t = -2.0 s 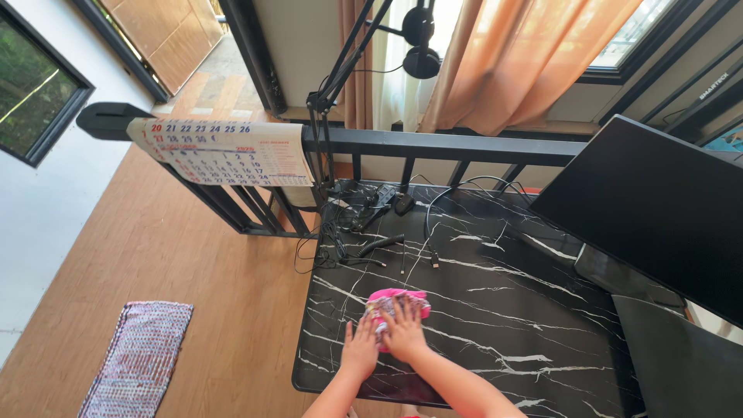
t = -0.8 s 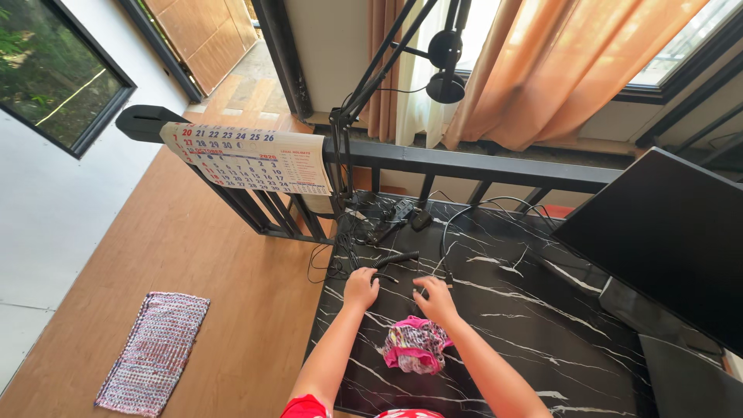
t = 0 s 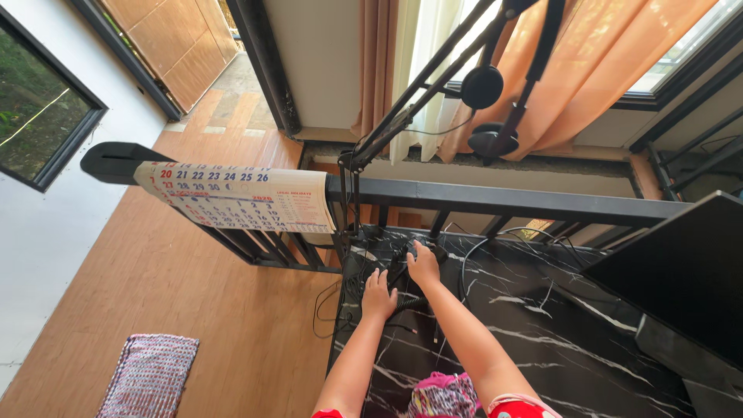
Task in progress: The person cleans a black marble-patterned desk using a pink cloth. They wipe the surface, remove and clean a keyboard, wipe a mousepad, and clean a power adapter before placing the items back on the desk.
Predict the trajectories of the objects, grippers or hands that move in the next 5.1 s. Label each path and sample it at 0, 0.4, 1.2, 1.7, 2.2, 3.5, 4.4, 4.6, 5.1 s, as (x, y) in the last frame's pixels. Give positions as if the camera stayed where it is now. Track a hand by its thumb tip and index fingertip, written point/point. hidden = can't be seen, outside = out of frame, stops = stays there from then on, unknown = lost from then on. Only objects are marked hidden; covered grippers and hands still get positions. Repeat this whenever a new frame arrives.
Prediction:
left hand: (397, 288)/(384, 266) (401, 286)/(384, 263) (398, 283)/(381, 267) (391, 286)/(385, 269) (393, 270)/(384, 260) (390, 268)/(385, 262) (378, 241)/(375, 240) (374, 250)/(375, 248) (402, 315)/(397, 314)
right hand: (406, 250)/(413, 238) (398, 252)/(403, 246) (404, 252)/(413, 252) (429, 293)/(434, 288) (403, 270)/(398, 261) (402, 276)/(390, 265) (404, 285)/(396, 255) (404, 284)/(394, 256) (416, 271)/(419, 251)

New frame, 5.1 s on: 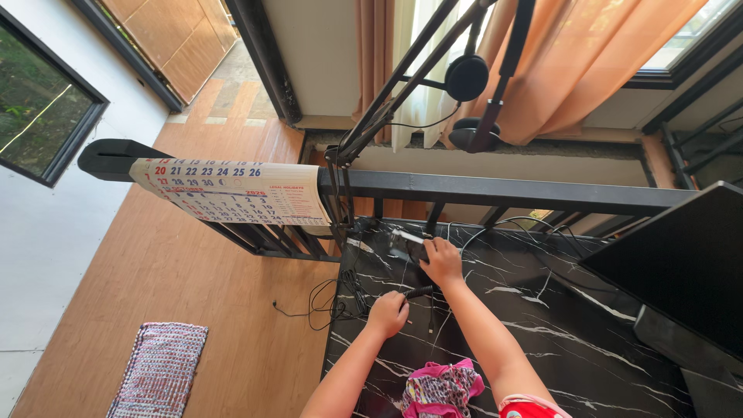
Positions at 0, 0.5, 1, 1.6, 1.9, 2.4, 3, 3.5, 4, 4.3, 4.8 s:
pink patterned cloth: (440, 390) (440, 390) (440, 390) (440, 390) (440, 390) (440, 390) (460, 386) (488, 342) (501, 331) (513, 334) (521, 355)
long black USB hub: (416, 248) (447, 261) (424, 310) (432, 335) (431, 335) (424, 343) (419, 340) (446, 371) (469, 371) (477, 376) (487, 372)
left hand: (408, 305)/(403, 304) (421, 302)/(414, 290) (426, 285)/(435, 284) (443, 311)/(448, 306) (450, 312)/(447, 304) (425, 303)/(433, 315) (410, 298)/(436, 311) (450, 312)/(473, 316) (501, 341)/(487, 328) (524, 370)/(503, 338) (517, 400)/(506, 352)
right hand: (422, 261)/(426, 242) (441, 275)/(460, 263) (457, 297)/(456, 281) (444, 312)/(440, 309) (456, 310)/(448, 308) (484, 345)/(494, 327) (478, 365)/(473, 365) (461, 347)/(474, 327) (500, 322)/(507, 312) (517, 321)/(518, 309) (509, 336)/(513, 329)

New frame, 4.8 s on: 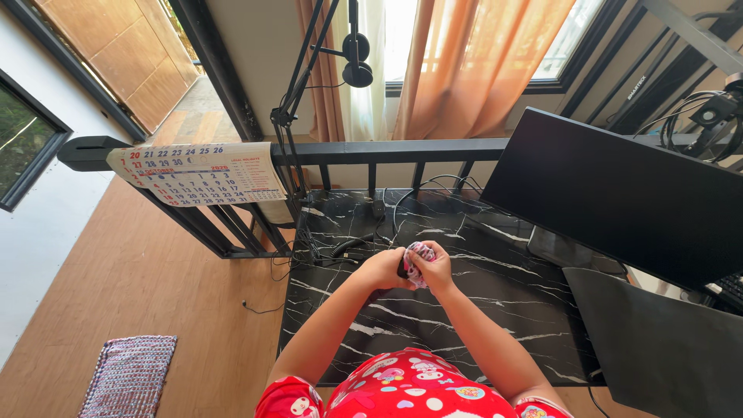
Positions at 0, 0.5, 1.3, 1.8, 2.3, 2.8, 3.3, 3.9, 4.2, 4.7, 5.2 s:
pink patterned cloth: (419, 262) (432, 247) (413, 264) (405, 269) (407, 275) (389, 278) (391, 284) (406, 239) (395, 258) (409, 261) (406, 258)
long black USB hub: (392, 275) (395, 247) (385, 255) (390, 255) (386, 257) (385, 247) (386, 248) (383, 255) (384, 277) (387, 262) (390, 283)
left hand: (414, 290)/(406, 260) (383, 269)/(378, 243) (394, 262)/(378, 241) (396, 264)/(379, 236) (393, 263)/(380, 237) (397, 252)/(383, 235) (389, 252)/(386, 231) (389, 253)/(375, 218) (392, 261)/(372, 219) (390, 249)/(378, 232) (400, 264)/(394, 242)
right hand: (411, 252)/(415, 248) (436, 237)/(442, 230) (387, 255)/(386, 241) (404, 251)/(402, 241) (400, 265)/(402, 239) (406, 255)/(402, 240) (403, 255)/(402, 236) (416, 241)/(410, 225) (399, 254)/(395, 231) (412, 255)/(409, 237) (412, 255)/(407, 235)

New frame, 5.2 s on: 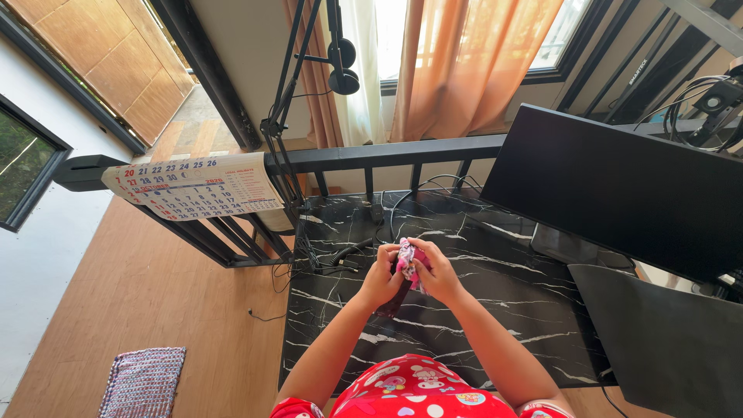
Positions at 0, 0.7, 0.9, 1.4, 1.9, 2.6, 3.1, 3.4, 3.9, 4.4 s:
pink patterned cloth: (410, 264) (448, 251) (453, 237) (422, 240) (420, 240) (416, 247) (418, 250) (407, 269) (413, 278) (424, 276)
long black USB hub: (395, 289) (410, 257) (405, 251) (400, 253) (398, 253) (402, 254) (398, 254) (396, 255) (404, 266) (398, 264)
left hand: (405, 270)/(397, 247) (390, 286)/(387, 265) (381, 273)/(376, 255) (390, 267)/(389, 252) (387, 264)/(387, 250) (390, 265)/(389, 245) (387, 267)/(386, 253) (394, 265)/(394, 246) (402, 230)/(395, 222) (377, 231)/(394, 232)
right hand: (415, 261)/(409, 240) (459, 237)/(460, 225) (461, 237)/(464, 227) (413, 254)/(408, 240) (412, 255)/(406, 242) (399, 263)/(392, 251) (420, 259)/(413, 240) (408, 267)/(402, 244) (414, 240)/(407, 239) (416, 225)/(408, 230)

